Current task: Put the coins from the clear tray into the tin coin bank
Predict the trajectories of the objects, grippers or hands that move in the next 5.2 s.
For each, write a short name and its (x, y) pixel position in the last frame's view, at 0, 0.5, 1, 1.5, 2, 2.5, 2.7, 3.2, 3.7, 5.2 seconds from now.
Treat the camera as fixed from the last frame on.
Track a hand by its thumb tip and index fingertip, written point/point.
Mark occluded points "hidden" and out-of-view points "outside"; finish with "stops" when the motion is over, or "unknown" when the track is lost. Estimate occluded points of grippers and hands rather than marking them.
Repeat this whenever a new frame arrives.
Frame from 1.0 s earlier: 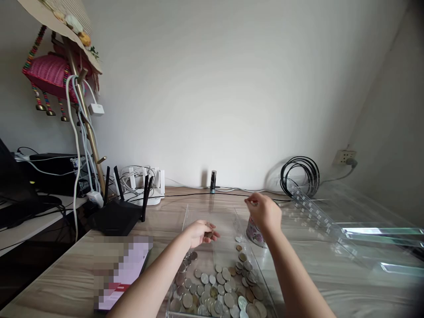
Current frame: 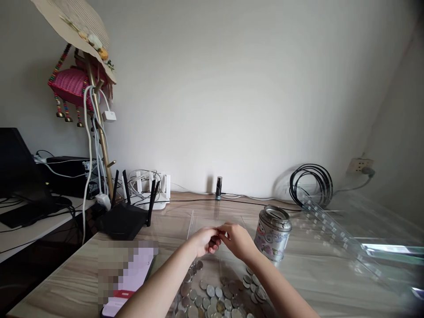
left hand: (219, 231)/(221, 234) (222, 240)/(222, 236) (222, 227)/(225, 238) (217, 236)/(223, 235) (218, 240)/(221, 236) (220, 239)/(221, 234) (218, 236)/(221, 235) (217, 223)/(226, 238) (218, 244)/(225, 237) (213, 223)/(220, 228)
right hand: (220, 233)/(216, 234) (277, 208)/(276, 207) (257, 210)/(254, 205) (233, 218)/(231, 220) (277, 208)/(277, 209) (273, 209)/(273, 210) (274, 206)/(275, 202) (218, 240)/(220, 246) (277, 209)/(275, 207) (267, 207)/(267, 206)

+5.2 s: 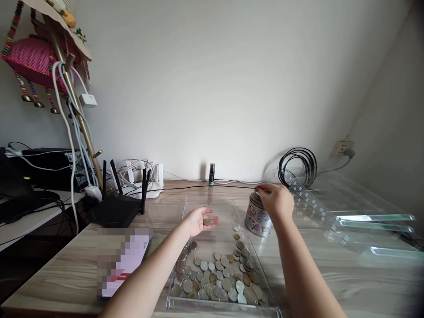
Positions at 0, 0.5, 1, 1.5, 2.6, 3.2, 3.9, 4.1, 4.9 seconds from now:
handful of coins: hidden hidden hidden hidden (218, 268) (223, 281) (211, 280) (207, 286) (210, 218)
left hand: (206, 207)/(213, 211) (201, 200)/(213, 205) (203, 199)/(215, 202) (212, 211)/(217, 216) (223, 281)/(214, 268) (215, 300)/(219, 292) (209, 310)/(207, 299) (207, 306)/(206, 297) (215, 210)/(217, 216)
right hand: (258, 189)/(257, 188) (242, 195)/(239, 189) (221, 208)/(217, 208) (265, 193)/(266, 193) (226, 281)/(229, 268) (242, 306)/(235, 293) (221, 307)/(216, 293) (217, 306)/(214, 293) (210, 210)/(213, 218)

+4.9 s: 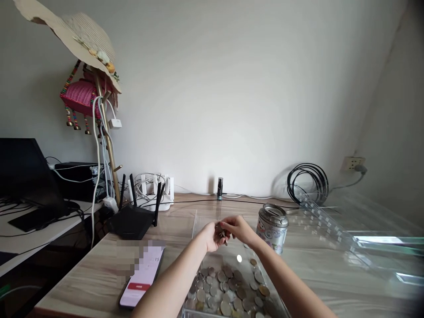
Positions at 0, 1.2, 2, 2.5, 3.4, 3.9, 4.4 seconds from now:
handful of coins: (221, 232) (224, 241) stops
silver coin: hidden (227, 224) (271, 208) (271, 207) hidden hidden hidden
silver coin: hidden hidden (227, 228) (228, 228) (231, 227) (275, 206) (271, 206)
left hand: (225, 224)/(228, 231) (230, 225)/(234, 237) (230, 228)/(231, 239) (231, 229)/(231, 240) (233, 228)/(237, 240) (232, 228)/(233, 240) (231, 229)/(233, 241)
right hand: (221, 223)/(224, 232) (228, 220)/(230, 234) (270, 206)/(273, 209) (270, 206)/(273, 208) (234, 223)/(237, 232) (273, 207)/(274, 208) (273, 209)/(274, 208)

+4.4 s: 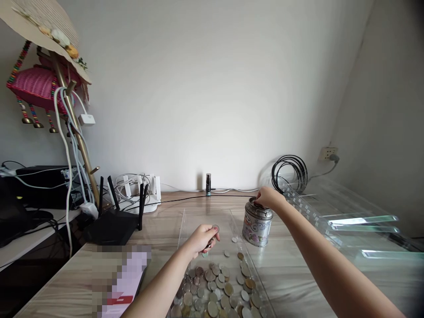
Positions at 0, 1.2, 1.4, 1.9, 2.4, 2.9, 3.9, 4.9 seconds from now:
handful of coins: (210, 242) (204, 234) (205, 235) (206, 240) (205, 235) (206, 234) (204, 236) (202, 239)
silver coin: (216, 228) (208, 221) (211, 216) (257, 200) hidden hidden hidden hidden
left hand: (217, 227)/(219, 238) (208, 218)/(212, 230) (208, 221)/(213, 232) (213, 234)/(215, 231) (210, 226)/(215, 221) (211, 224)/(215, 218) (209, 221)/(214, 225) (209, 224)/(212, 229)
right hand: (258, 202)/(259, 202) (209, 220)/(211, 228) (216, 213)/(214, 215) (260, 200)/(259, 200) (223, 217)/(219, 219) (227, 211)/(226, 211) (219, 219)/(212, 219) (208, 234)/(204, 236)

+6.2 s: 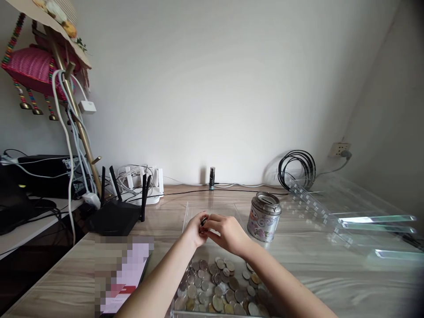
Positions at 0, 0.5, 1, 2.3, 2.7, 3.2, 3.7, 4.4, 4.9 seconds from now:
handful of coins: (204, 223) (201, 224) (211, 229) (212, 227) (213, 231) (214, 232) (211, 228) (215, 231) (211, 231)
silver coin: hidden hidden hidden (217, 222) (229, 204) (266, 196) hidden hidden hidden
silver coin: hidden hidden hidden hidden hidden (220, 225) (217, 221) (266, 197) hidden
left hand: (207, 213)/(205, 219) (204, 220)/(205, 216) (218, 225)/(218, 222) (216, 219)/(217, 221) (215, 229)/(222, 224) (221, 228)/(223, 228) (216, 223)/(220, 222) (222, 227)/(220, 227) (217, 220)/(218, 223)
right hand: (207, 234)/(203, 233) (267, 194)/(269, 196) (227, 211)/(226, 215) (235, 208)/(232, 205) (235, 204)/(233, 204) (269, 195)/(267, 194) (217, 219)/(216, 222) (268, 195)/(268, 195) (217, 222)/(220, 229)

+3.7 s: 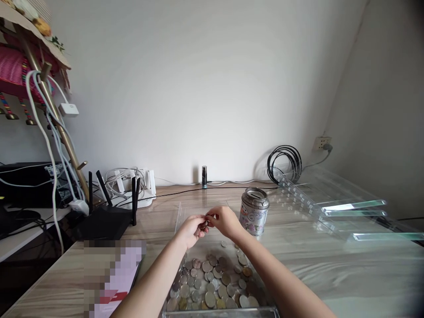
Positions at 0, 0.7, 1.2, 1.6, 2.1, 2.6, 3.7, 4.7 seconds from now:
silver coin: (208, 218) (254, 192) hidden hidden hidden hidden hidden hidden
silver coin: hidden (212, 224) (207, 221) (251, 190) hidden hidden hidden hidden
left hand: (207, 221)/(211, 219) (213, 224)/(211, 225) (208, 218)/(209, 221) (205, 228)/(208, 220) (207, 220)/(208, 213) (199, 215)/(205, 215) (207, 227)/(211, 220) (204, 216)/(210, 218)
right hand: (208, 216)/(207, 220) (255, 189)/(255, 189) (207, 220)/(211, 226) (252, 187)/(252, 189) (236, 195)/(234, 193) (231, 196)/(227, 196) (237, 193)/(235, 193) (206, 223)/(209, 225)

